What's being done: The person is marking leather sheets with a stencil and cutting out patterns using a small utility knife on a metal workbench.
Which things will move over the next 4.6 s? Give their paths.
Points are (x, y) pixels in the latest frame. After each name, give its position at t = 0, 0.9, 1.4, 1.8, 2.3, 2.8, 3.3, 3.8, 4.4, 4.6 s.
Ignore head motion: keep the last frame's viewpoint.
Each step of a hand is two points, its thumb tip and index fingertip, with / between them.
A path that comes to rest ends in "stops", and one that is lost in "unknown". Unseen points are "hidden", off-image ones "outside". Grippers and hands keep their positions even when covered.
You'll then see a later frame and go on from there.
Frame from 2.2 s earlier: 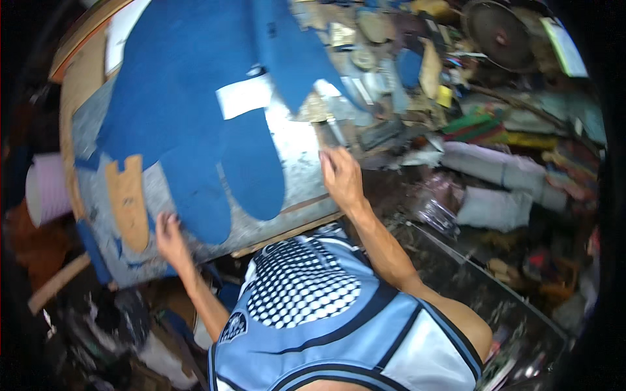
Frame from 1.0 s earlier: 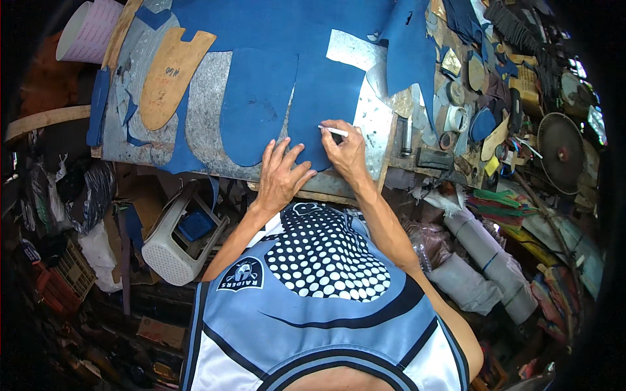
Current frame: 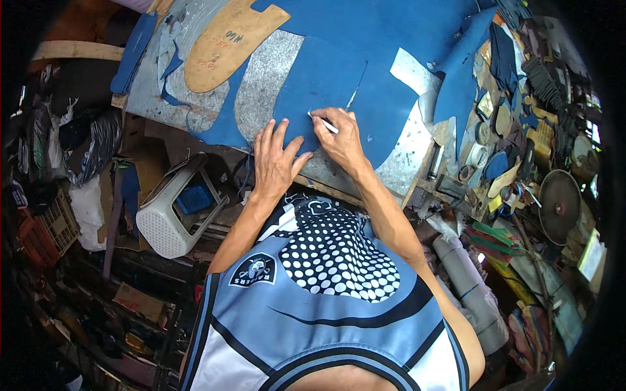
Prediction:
white marking pen: (325, 123) (353, 149) (378, 155) (415, 170) (363, 198) (341, 152) (340, 154) (345, 141) (341, 125) (346, 126)
rounded blue leather cutout: (379, 115) (379, 115) (392, 110) (392, 135) (359, 151) (321, 98) stops
rounded blue leather cutout: (315, 90) (333, 109) (325, 95) (318, 98) (320, 73) hidden hidden hidden hidden hidden
left hand: (307, 156)/(300, 139) (313, 107)/(305, 83) (300, 75)/(298, 54) (292, 74)/(292, 57) (334, 100)/(340, 98) (294, 75)/(293, 59) (294, 77)/(293, 62) (307, 78)/(288, 62) (310, 75)/(294, 61) (312, 70)/(297, 55)
right hand: (318, 119)/(317, 115) (335, 156)/(363, 132) (377, 158)/(392, 142) (405, 162)/(404, 152) (356, 190)/(352, 183) (338, 149)/(335, 154) (333, 149)/(337, 156) (354, 121)/(348, 127) (337, 124)/(333, 123) (349, 122)/(342, 124)

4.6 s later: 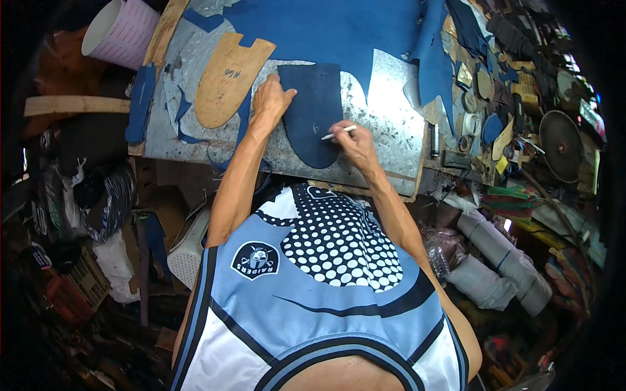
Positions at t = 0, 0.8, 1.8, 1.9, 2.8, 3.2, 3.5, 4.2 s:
white marking pen: (338, 132) (358, 125) (469, 50) (471, 49) (530, 83) (445, 106) (420, 124) (402, 131)
rounded blue leather cutout: (312, 111) (337, 99) (361, 62) (361, 58) (387, 53) (412, 55) (396, 66) (371, 86)
curved blue leather scrap: hidden (510, 63) (484, 54) (484, 54) (517, 73) (512, 74) stops
left hand: (295, 91)/(278, 80) (328, 82)/(318, 67) (356, 48)/(329, 33) (357, 49)/(332, 35) (386, 44)/(363, 26) (405, 42)/(390, 31) (378, 50)/(362, 36) (349, 68)/(334, 61)
right hand: (339, 128)/(334, 132) (356, 126)/(351, 112) (467, 44)/(465, 53) (467, 43)/(465, 50) (529, 78)/(525, 80) (443, 104)/(430, 91) (417, 119)/(420, 105) (397, 126)/(399, 116)

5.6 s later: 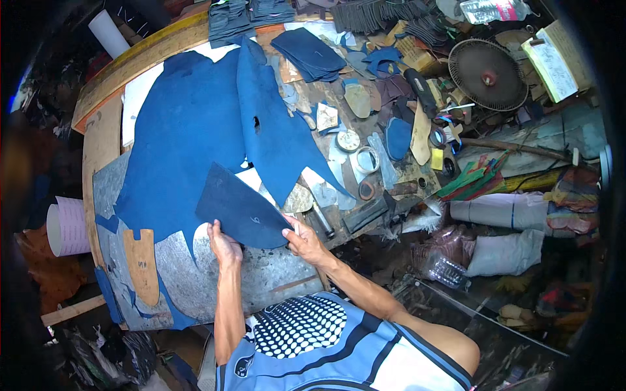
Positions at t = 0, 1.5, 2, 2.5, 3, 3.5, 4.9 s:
white marking pen: (296, 230) (300, 226) (317, 212) (367, 72) (345, 65) (346, 56) (330, 160)
rounded blue leather cutout: (242, 209) (247, 211) (248, 191) (319, 41) (307, 50) (313, 37) (261, 141)
left hand: (215, 219)/(213, 214) (211, 217)/(205, 209) (204, 224)/(199, 213) (206, 225)/(198, 215) (210, 232)/(199, 221) (213, 220)/(197, 205) (225, 139)/(215, 125)
right hand: (283, 231)/(279, 216) (287, 228)/(286, 212) (302, 211)/(297, 195) (355, 68)/(356, 59) (336, 66)/(337, 65) (346, 59)/(337, 44) (313, 155)/(313, 153)

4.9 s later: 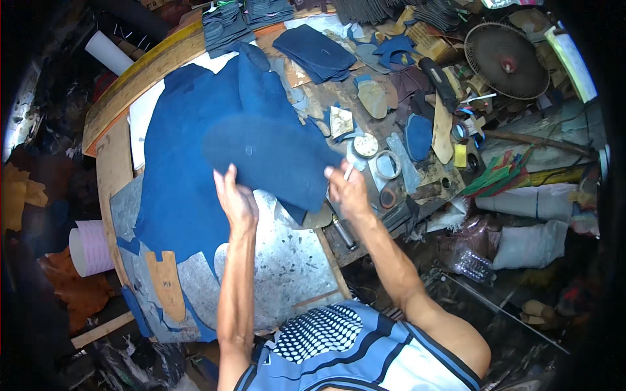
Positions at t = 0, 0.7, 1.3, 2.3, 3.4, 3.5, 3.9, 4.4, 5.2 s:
white marking pen: (348, 171) (364, 57) (357, 55) hidden hidden hidden hidden hidden hidden
rounded blue leather cutout: (272, 158) (320, 44) stops
tan cardboard stencil: (167, 285) (167, 285) (167, 285) (167, 285) (266, 258) (307, 275) (395, 343) hidden hidden
left hand: (232, 162)/(221, 146) (271, 207)/(254, 191) (269, 206)/(252, 191) (244, 229)/(234, 221) (236, 256)/(239, 255) (274, 262)/(275, 261) (263, 254)/(255, 233) (279, 261)/(277, 244) (230, 288)/(221, 276)
right hand: (329, 168)/(330, 164) (351, 59)/(353, 59) (344, 58)/(344, 58) (366, 164)/(367, 151) (295, 296)/(306, 275) (318, 298)/(324, 282) (380, 340)/(384, 335) (351, 352)/(348, 353) (373, 308)/(377, 301)

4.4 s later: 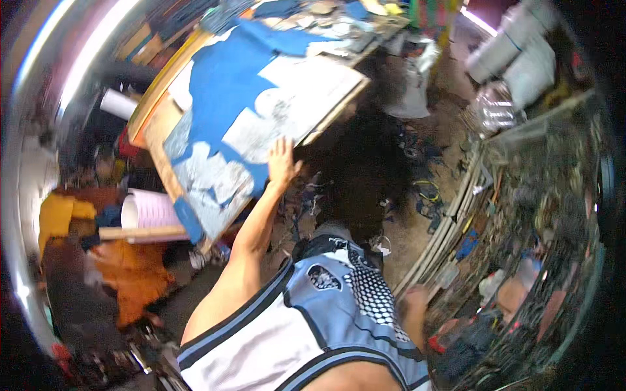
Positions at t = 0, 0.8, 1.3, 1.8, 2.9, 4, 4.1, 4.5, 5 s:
metal utility knife: (350, 62) (350, 62) (350, 62) (367, 33) (229, 165) (277, 171) (293, 155) (364, 96) (458, 29)
long irregular blue leather offcut: (273, 192) (273, 192) (273, 192) (273, 192) (273, 192) (274, 183) (289, 171) (342, 112) (431, 39)
small pointed blue leather scrap: (182, 186) (182, 186) (182, 186) (182, 186) (182, 186) (184, 194) (189, 192) (192, 174) (206, 132)
left hand: (313, 162)/(303, 136) (263, 194)/(252, 184) (260, 198)/(248, 190) (256, 181)/(248, 184) (237, 176)/(233, 171) (236, 208)/(224, 202) (233, 212)/(226, 203) (218, 204)/(216, 195) (234, 167)/(235, 157)
right hand: (433, 295)/(430, 295) (432, 186)/(434, 183) (366, 49)/(364, 46) (365, 42)/(367, 36) (244, 163)/(237, 164) (289, 179)/(293, 171) (304, 171)/(311, 164) (366, 100)/(368, 99) (460, 25)/(462, 22)

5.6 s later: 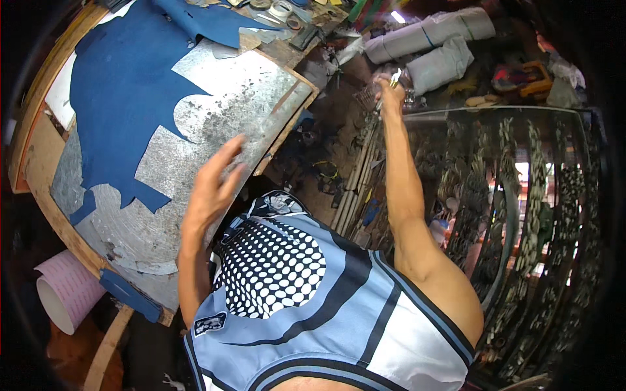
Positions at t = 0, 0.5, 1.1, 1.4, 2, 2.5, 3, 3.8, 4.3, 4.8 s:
large blue leather hide: (127, 88) (127, 88) (127, 88) (127, 88) (127, 88) (127, 88) (134, 88) (148, 113) (146, 124) (135, 151)
metal utility knife: (388, 90) (306, 139) (203, 141) (221, 97) (273, 91) (242, 45) (256, 21) (293, 34) (289, 32) (164, 122)
L-shaped blue leather scrap: (83, 208) (83, 208) (83, 208) (83, 208) (100, 284) (115, 287) (135, 291) stops
left hand: (241, 168)/(241, 139) (289, 209)/(293, 185) (291, 192)/(272, 156) (133, 186)/(125, 186) (127, 274)/(125, 273) (140, 260)/(128, 260) (122, 190)/(112, 201) (119, 259)/(125, 261) (138, 253)/(130, 256) (145, 250)/(132, 244)
right hand: (377, 81)/(379, 77) (286, 136)/(287, 132) (179, 142)/(179, 134) (195, 92)/(195, 90) (252, 76)/(250, 76) (227, 50)/(232, 51) (249, 24)/(255, 20) (286, 38)/(294, 36) (278, 42)/(285, 45) (164, 128)/(160, 117)

